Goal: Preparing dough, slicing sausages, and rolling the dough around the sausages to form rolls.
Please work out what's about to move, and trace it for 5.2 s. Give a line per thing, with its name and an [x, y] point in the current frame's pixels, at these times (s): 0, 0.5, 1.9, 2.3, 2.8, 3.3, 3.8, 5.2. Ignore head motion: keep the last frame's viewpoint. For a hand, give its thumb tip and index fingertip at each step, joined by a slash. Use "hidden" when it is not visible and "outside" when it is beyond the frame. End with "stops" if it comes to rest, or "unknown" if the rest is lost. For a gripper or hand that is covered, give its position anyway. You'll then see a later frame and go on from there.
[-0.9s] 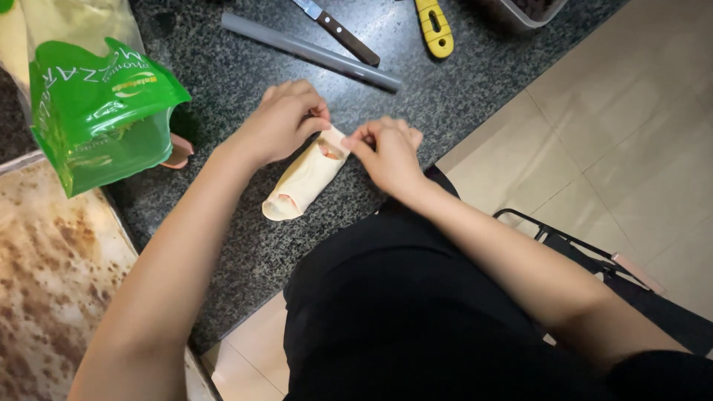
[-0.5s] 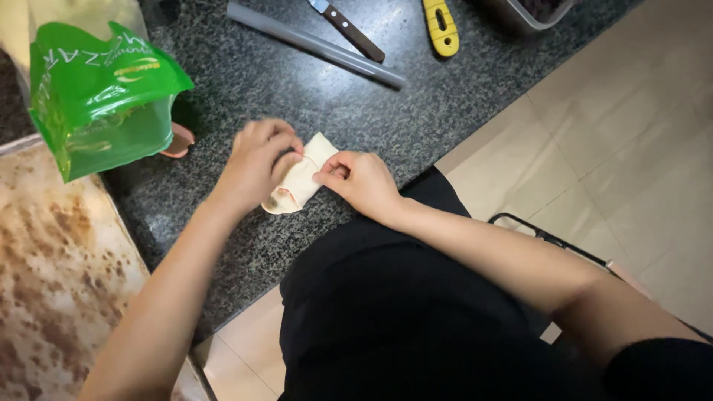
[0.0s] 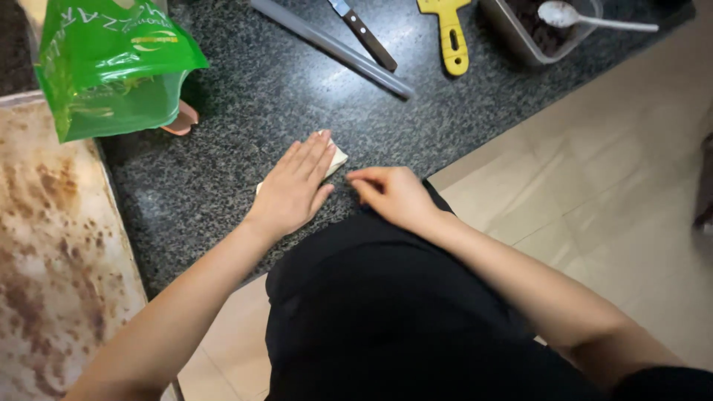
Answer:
left hand: [332, 188]/[333, 146] [311, 186]/[284, 147] [313, 198]/[315, 192] [310, 195]/[310, 188] [305, 194]/[302, 191] [314, 205]/[303, 184] [316, 206]/[301, 189] [282, 195]/[281, 202]
right hand: [356, 185]/[350, 178] [349, 137]/[340, 130] [254, 150]/[282, 154] [253, 153]/[281, 156] [252, 153]/[281, 161] [258, 167]/[284, 166] [258, 175]/[285, 167] [261, 180]/[260, 178]

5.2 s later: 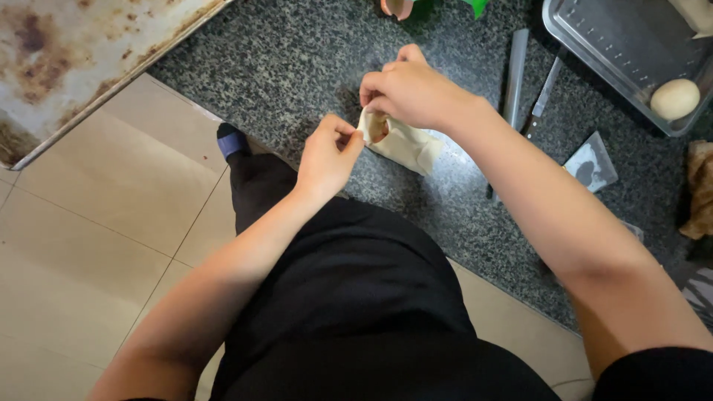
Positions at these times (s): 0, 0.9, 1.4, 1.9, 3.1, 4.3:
sausage-filled dough roll: [399, 141] [413, 149] [412, 154] [408, 153] [409, 178] [423, 166]
left hand: [361, 134]/[350, 136] [400, 169]/[397, 162] [406, 176]/[412, 145] [407, 194]/[425, 147] [389, 191]/[413, 162] [386, 180]/[420, 128]
right hand: [372, 109]/[371, 106] [421, 132]/[415, 129] [444, 151]/[422, 132] [409, 195]/[432, 157] [407, 199]/[420, 168] [405, 210]/[457, 163]

